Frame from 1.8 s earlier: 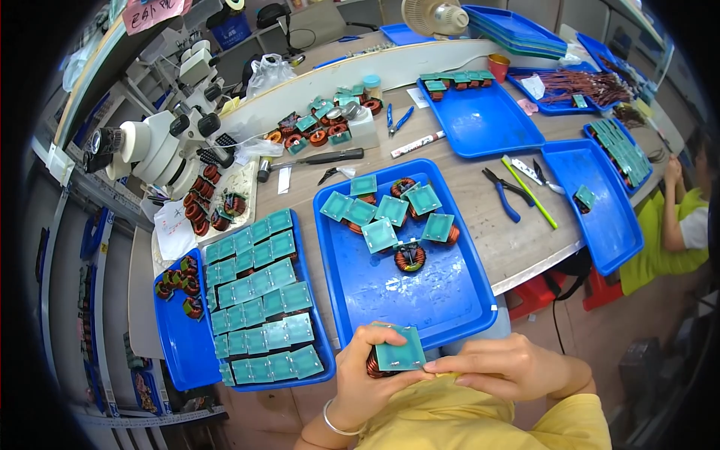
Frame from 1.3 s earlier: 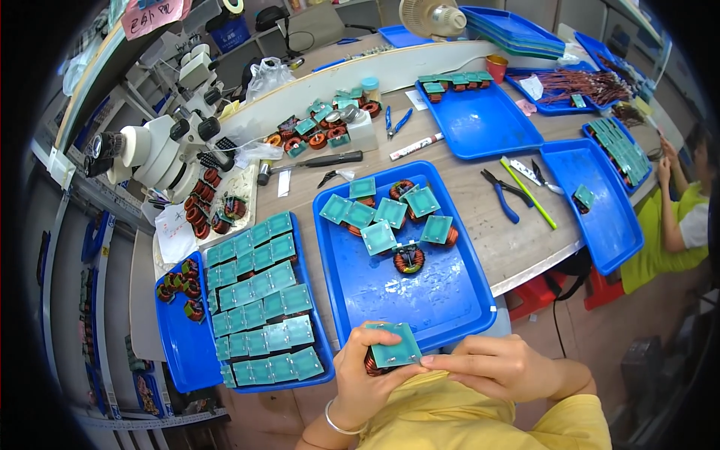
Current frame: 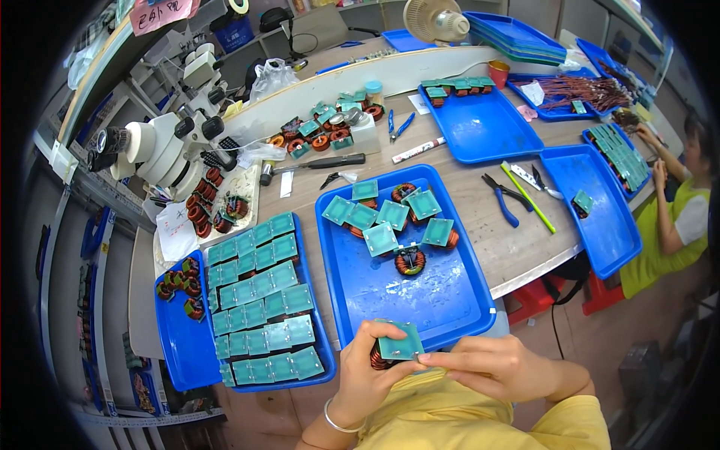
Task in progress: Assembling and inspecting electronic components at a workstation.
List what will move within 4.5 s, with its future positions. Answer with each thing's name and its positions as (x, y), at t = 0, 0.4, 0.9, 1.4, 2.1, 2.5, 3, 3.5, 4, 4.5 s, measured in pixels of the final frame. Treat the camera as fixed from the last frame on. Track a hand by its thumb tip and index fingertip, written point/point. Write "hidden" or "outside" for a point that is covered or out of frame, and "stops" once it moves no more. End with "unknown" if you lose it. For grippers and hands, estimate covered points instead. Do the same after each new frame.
yellow utility knife: (440, 369) (442, 369) (440, 365) (439, 364) (458, 350) (447, 365) stops
left hand: (425, 361)/(398, 335) (424, 361)/(395, 335) (424, 356)/(395, 331) (423, 354)/(391, 331) (426, 358)/(397, 331) (427, 364)/(405, 333) (428, 358)/(411, 336) stops
right hand: (453, 377)/(427, 357) (450, 377)/(425, 357) (451, 374)/(427, 352) (447, 374)/(423, 350) (450, 362)/(428, 337) (448, 375)/(422, 355) (447, 370)/(424, 347) (449, 376)/(423, 356) (446, 375)/(422, 352) (446, 371)/(421, 348)

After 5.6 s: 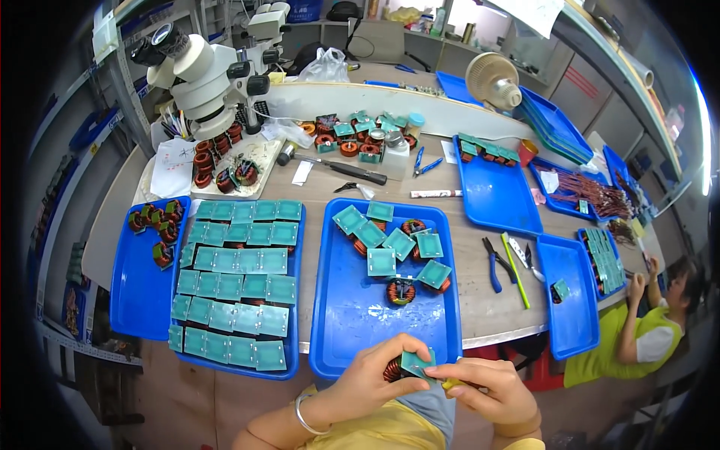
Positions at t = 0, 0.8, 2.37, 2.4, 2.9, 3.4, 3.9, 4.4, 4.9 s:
copper coil with green base board: (413, 365) (406, 361) (402, 363) (401, 363) (400, 365) (399, 383) (383, 384) (381, 384) (388, 397)
yellow utility knife: (456, 384) (446, 385) (442, 384) (442, 385) (470, 380) (453, 371) (451, 394) hidden hidden
left hand: (431, 387)/(424, 357) (424, 384)/(413, 352) (422, 377)/(409, 354) (421, 378)/(409, 354) (423, 391)/(401, 320) (386, 410)/(409, 332) (345, 347)/(405, 358) (362, 354)/(397, 371) (360, 373)/(388, 373)
right hand: (450, 392)/(434, 372) (441, 395)/(425, 371) (433, 393)/(419, 369) (432, 394)/(419, 370) (463, 368)/(458, 339) (436, 385)/(431, 342) (434, 400)/(424, 387) (429, 398)/(421, 386) (452, 380)/(447, 369)

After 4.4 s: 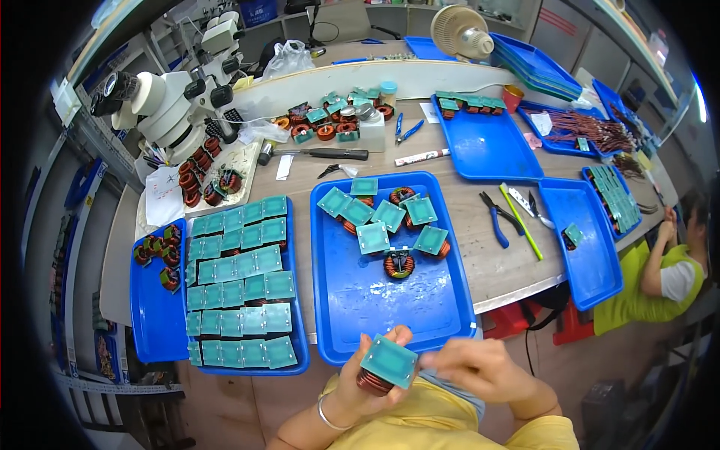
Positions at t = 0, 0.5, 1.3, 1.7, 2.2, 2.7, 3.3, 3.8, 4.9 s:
copper coil with green base board: (387, 365) (392, 379) (412, 378) (406, 380) (406, 374) (414, 368) (402, 355) (405, 376) (403, 373)
left hand: (360, 337)/(404, 349) (355, 357)/(392, 353) (428, 410)/(392, 358) (418, 405)/(389, 356) (416, 385)/(396, 335) (429, 384)/(401, 335) (413, 371)/(379, 335) (424, 401)/(396, 347) (427, 400)/(393, 346)
right hand: (441, 373)/(429, 362) (462, 352)/(454, 341) (441, 375)/(431, 358) (444, 377)/(434, 371) (440, 375)/(427, 360) (440, 371)/(430, 356) (466, 353)/(460, 335) (442, 382)/(430, 368) (429, 378)/(415, 360)

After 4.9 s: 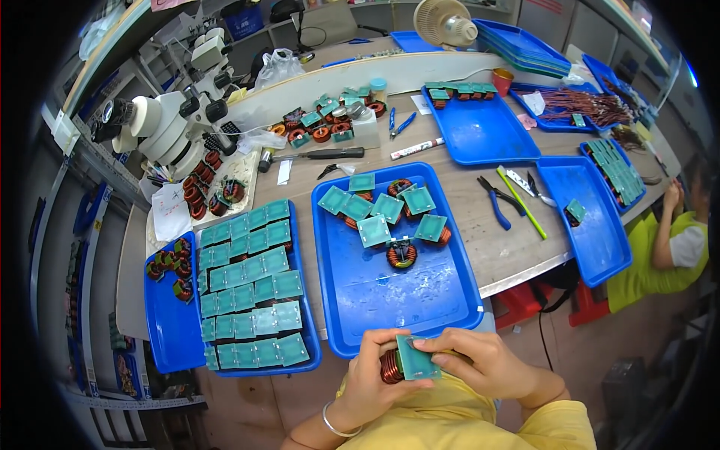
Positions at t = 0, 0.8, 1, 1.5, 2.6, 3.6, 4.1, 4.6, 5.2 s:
copper coil with green base board: (411, 360) (408, 358) (406, 360) (409, 358) (412, 359) (371, 336) (390, 353) (386, 357) (378, 357)
yellow utility knife: hidden hidden hidden hidden hidden (452, 339) (465, 356) hidden hidden
left hand: (436, 386)/(399, 333) (431, 381)/(394, 333) (426, 386)/(398, 334) (432, 381)/(400, 333) (435, 386)/(398, 333) (330, 317)/(397, 318) (350, 331)/(401, 342) (347, 332)/(392, 339) (338, 331)/(379, 339)
right hand: (436, 363)/(420, 345) (444, 354)/(428, 334) (438, 360)/(421, 346) (434, 360)/(415, 339) (438, 360)/(421, 340) (432, 349)/(419, 332) (448, 366)/(432, 353) (444, 366)/(428, 353) (433, 363)/(416, 352)

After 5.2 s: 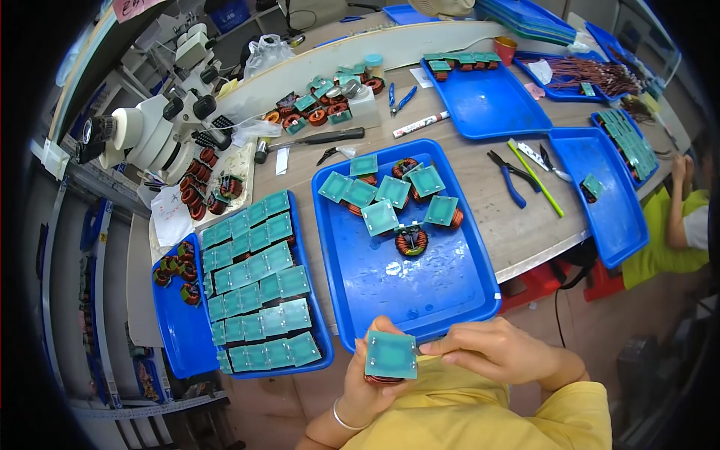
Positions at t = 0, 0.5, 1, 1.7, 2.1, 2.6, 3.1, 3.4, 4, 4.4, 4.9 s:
yellow utility knife: hidden hidden hidden (473, 328) (449, 317) (466, 338) (454, 346) (447, 350) (459, 342) (467, 336) hidden
left hand: (346, 333)/(391, 337) (342, 337)/(385, 342) (334, 340)/(378, 342) (358, 321)/(399, 328) (372, 323)/(422, 340) (388, 385)/(403, 328) (424, 399)/(407, 341) (424, 388)/(402, 330) (406, 385)/(400, 334) (423, 386)/(399, 333) (435, 385)/(401, 333)
right hand: (448, 362)/(431, 351) (443, 368)/(423, 356) (437, 367)/(422, 359) (456, 346)/(456, 284) (414, 364)/(403, 294) (452, 345)/(437, 316) (457, 361)/(439, 351) (444, 352)/(430, 339) (448, 357)/(432, 346) (457, 340)/(443, 324) (453, 348)/(438, 334)

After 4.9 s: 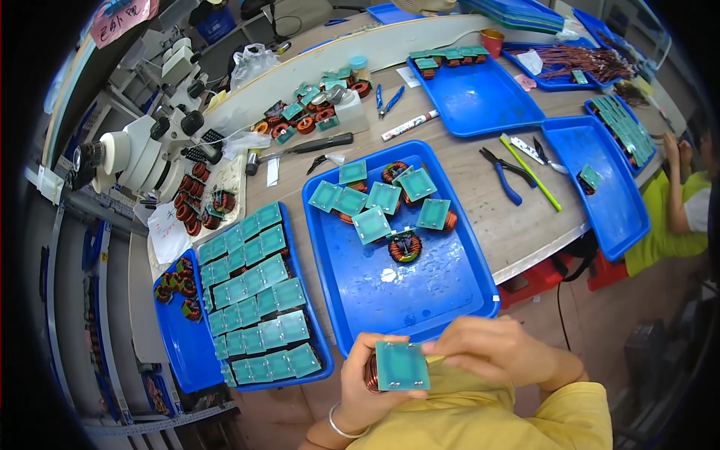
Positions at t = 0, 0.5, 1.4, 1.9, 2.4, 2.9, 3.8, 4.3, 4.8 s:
copper coil with green base board: (399, 367) (400, 362) (402, 359) (413, 362) (411, 360) (401, 345) (408, 350) (412, 344) (413, 344)
yellow utility knife: hidden hidden hidden hidden hidden (472, 338) (460, 368) hidden hidden
left hand: (432, 394)/(396, 343) (437, 382)/(393, 338) (435, 382)/(397, 338) (442, 382)/(408, 339) (441, 378)/(405, 337) (423, 363)/(407, 328) (432, 373)/(404, 339) (436, 364)/(412, 334) (436, 357)/(413, 333)
right hand: (448, 356)/(432, 344) (435, 358)/(419, 341) (445, 352)/(428, 337) (440, 353)/(419, 334) (438, 357)/(415, 343) (464, 335)/(447, 323) (447, 383)/(424, 369) (446, 381)/(427, 364) (447, 373)/(432, 358)

